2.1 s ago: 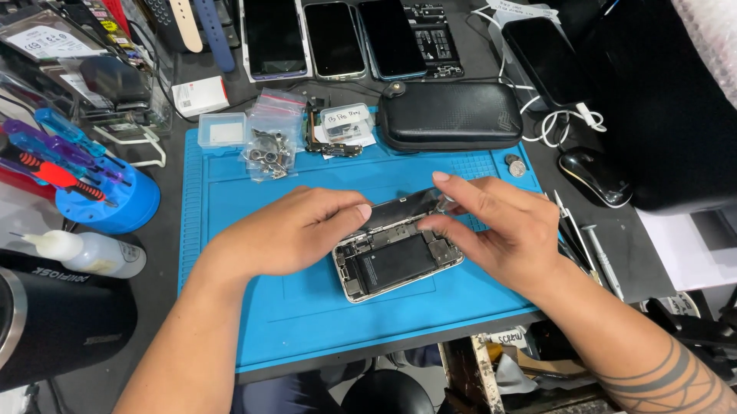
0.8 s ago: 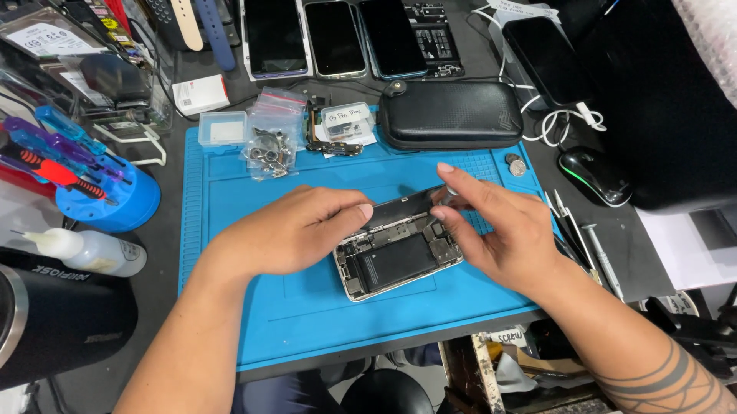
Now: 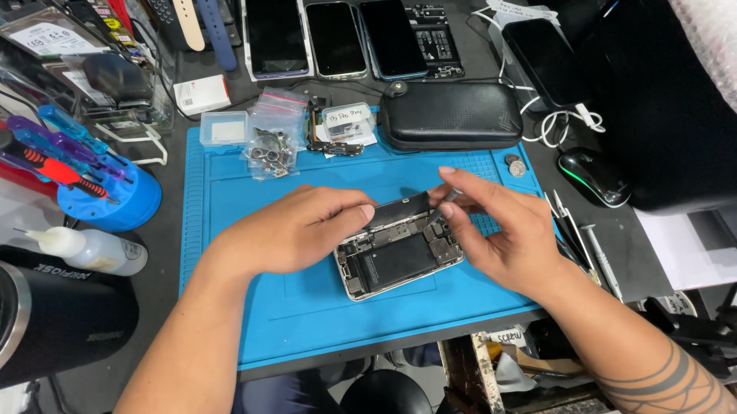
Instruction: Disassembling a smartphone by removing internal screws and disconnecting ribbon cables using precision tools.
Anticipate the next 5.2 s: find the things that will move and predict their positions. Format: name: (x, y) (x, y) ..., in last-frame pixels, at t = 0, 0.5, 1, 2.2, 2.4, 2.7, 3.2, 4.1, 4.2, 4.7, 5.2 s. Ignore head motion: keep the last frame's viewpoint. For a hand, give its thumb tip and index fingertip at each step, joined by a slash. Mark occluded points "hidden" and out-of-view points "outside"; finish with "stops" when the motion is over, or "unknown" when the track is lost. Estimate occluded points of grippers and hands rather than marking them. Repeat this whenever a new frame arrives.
silver precision screwdriver: (444, 202) (511, 202) (532, 249) (567, 269) (606, 267) (618, 265) (529, 194) (460, 193) (460, 192) (460, 191) (451, 188)
left hand: (370, 208)/(378, 236) (369, 207)/(366, 240) (370, 208)/(365, 239) (370, 209)/(358, 242) (371, 208)/(353, 241) (371, 208)/(353, 241) (371, 209)/(353, 241) (372, 207)/(373, 239) stops
right hand: (447, 209)/(445, 174) (502, 213)/(535, 179) (535, 264)/(547, 261) (574, 282)/(543, 242) (612, 281)/(592, 269) (593, 271)/(595, 274) (517, 218)/(553, 156) (450, 205)/(475, 170) (450, 205)/(475, 170) (448, 205)/(475, 167) (445, 191)/(466, 170)

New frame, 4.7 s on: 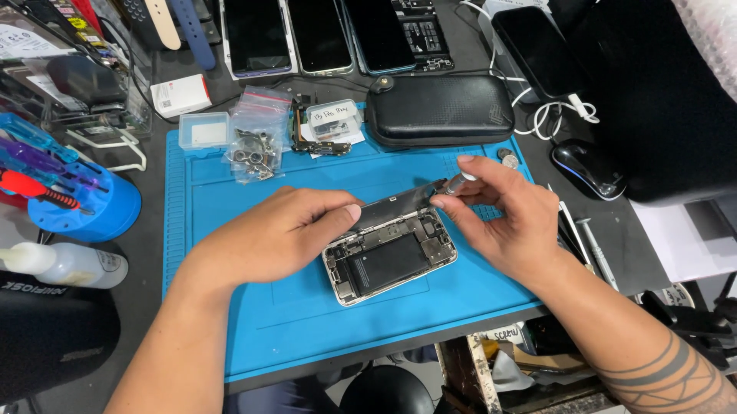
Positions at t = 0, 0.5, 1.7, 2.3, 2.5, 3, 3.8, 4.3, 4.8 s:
silver precision screwdriver: (449, 189) (439, 186) (441, 186) (441, 185) (442, 186) (441, 187) (442, 192) (466, 188) (450, 193)
left hand: (358, 210)/(353, 248) (358, 210)/(359, 246) (359, 211)/(337, 247) (360, 211)/(341, 248) (359, 211)/(348, 248) (359, 210)/(346, 249) (358, 210)/(351, 248) (359, 211)/(333, 245) (359, 212)/(350, 248)
right hand: (437, 204)/(464, 164) (433, 190)/(454, 167) (439, 183)/(442, 152) (447, 183)/(446, 153) (438, 189)/(448, 153) (445, 186)/(447, 151) (444, 190)/(445, 159) (465, 187)/(474, 150) (450, 191)/(456, 161)

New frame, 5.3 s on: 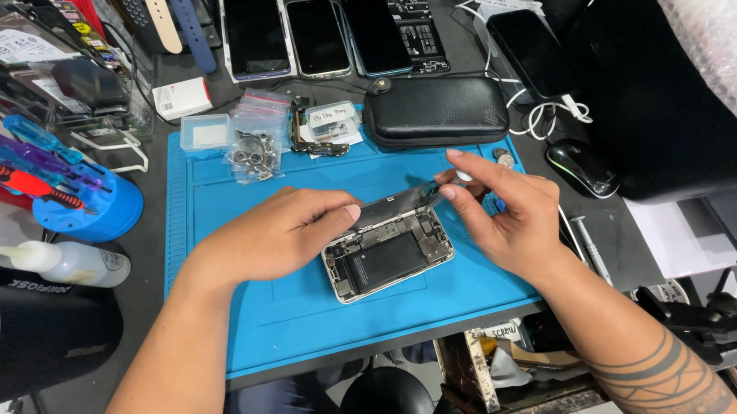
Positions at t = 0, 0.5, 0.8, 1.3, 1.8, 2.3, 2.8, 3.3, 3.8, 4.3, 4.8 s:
silver precision screwdriver: (446, 190) (448, 189) (445, 190) (444, 189) (444, 190) (446, 191) (440, 190) (442, 190) (442, 190) (440, 191) (472, 184)
left hand: (358, 209)/(351, 245) (358, 210)/(349, 245) (358, 210)/(351, 244) (358, 210)/(349, 244) (358, 211)/(355, 244) (357, 210)/(354, 244) (358, 211)/(353, 245) (357, 211)/(356, 243) (357, 210)/(356, 244) (357, 211)/(352, 246) (358, 211)/(328, 243)
right hand: (446, 191)/(451, 159) (448, 189)/(454, 158) (446, 189)/(451, 158) (444, 189)/(451, 158) (437, 194)/(449, 159) (440, 194)/(455, 161) (437, 196)/(450, 159) (437, 195)/(452, 160) (438, 196)/(453, 159) (446, 191)/(446, 159) (477, 180)/(490, 144)

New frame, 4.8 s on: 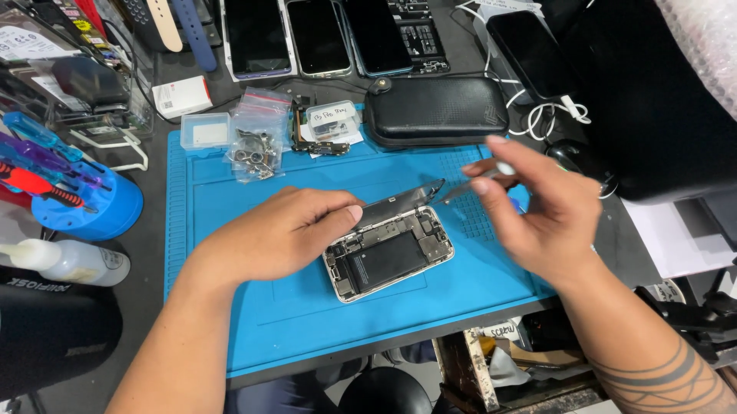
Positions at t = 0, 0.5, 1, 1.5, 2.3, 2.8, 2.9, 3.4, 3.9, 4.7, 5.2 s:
silver precision screwdriver: (474, 183) (652, 205) (615, 232) (596, 219) stops
silver precision screwdriver: (593, 251) (593, 251) (593, 251) (619, 212) (446, 200) (446, 206) (442, 209) (445, 201) (449, 201) stops
left hand: (359, 210)/(329, 241) (360, 212)/(362, 243) (360, 211)/(351, 248) (360, 209)/(360, 243) (359, 209)/(348, 245) (359, 207)/(346, 245) (359, 208)/(350, 246) (358, 207)/(358, 243) (359, 208)/(361, 243) (359, 207)/(365, 240) (358, 208)/(358, 242)
right hand: (478, 179)/(491, 143) (656, 205)/(699, 201) (621, 241)/(624, 236) (616, 228)/(617, 217) (455, 218)/(465, 179) (441, 225)/(458, 192) (434, 234)/(457, 191) (434, 227)/(455, 185) (450, 214)/(452, 184) (459, 213)/(459, 177) (444, 221)/(459, 184)

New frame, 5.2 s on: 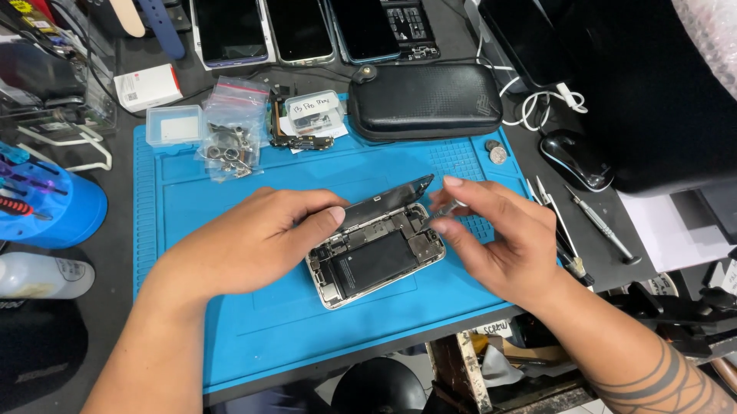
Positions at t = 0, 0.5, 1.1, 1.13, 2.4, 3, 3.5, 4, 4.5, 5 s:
silver precision screwdriver: (443, 212) (440, 211) (445, 209) (445, 209) (527, 252) (519, 255) (543, 259) (588, 240) hidden hidden
right hand: (435, 223)/(450, 185) (447, 221)/(447, 186) (446, 220)/(452, 183) (448, 220)/(454, 184) (533, 269)/(520, 243) (528, 274)/(489, 214) (555, 287)/(518, 202) (595, 256)/(590, 241) (570, 235)/(566, 221) (555, 254)/(561, 233)

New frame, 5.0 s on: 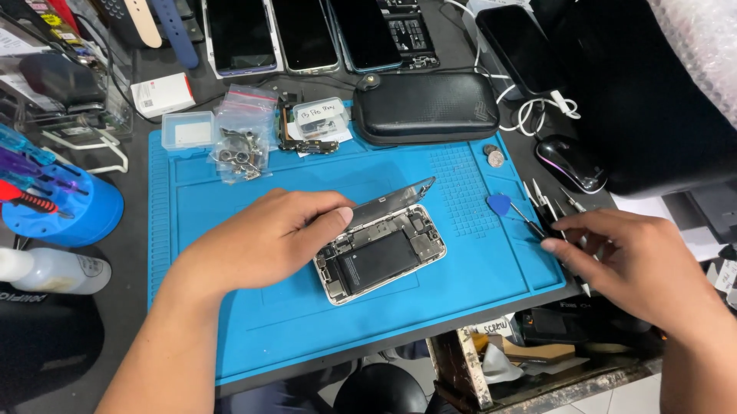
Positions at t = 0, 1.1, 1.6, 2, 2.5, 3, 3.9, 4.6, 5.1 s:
black tweezers with white tips: (550, 224) (493, 222) (437, 243) (440, 242) (439, 243) (435, 248) (427, 241) (505, 198) (504, 192)
small metal cover bracket: hidden (409, 225) (409, 225) (408, 226) (408, 227) (406, 227) (404, 229) (474, 185) (471, 183)
left hand: (348, 212)/(348, 248) (348, 210)/(348, 245) (349, 211)/(339, 248) (350, 210)/(331, 248) (350, 211)/(338, 249) (350, 212)/(334, 249) (351, 211)/(330, 249) (348, 208)/(342, 248) (349, 209)/(334, 247)
right hand: (551, 254)/(556, 234) (511, 246)/(488, 201) (460, 253)/(448, 235) (460, 251)/(446, 234) (460, 249)/(443, 232) (455, 253)/(442, 234) (459, 248)/(437, 232) (530, 209)/(513, 196) (522, 204)/(513, 184)

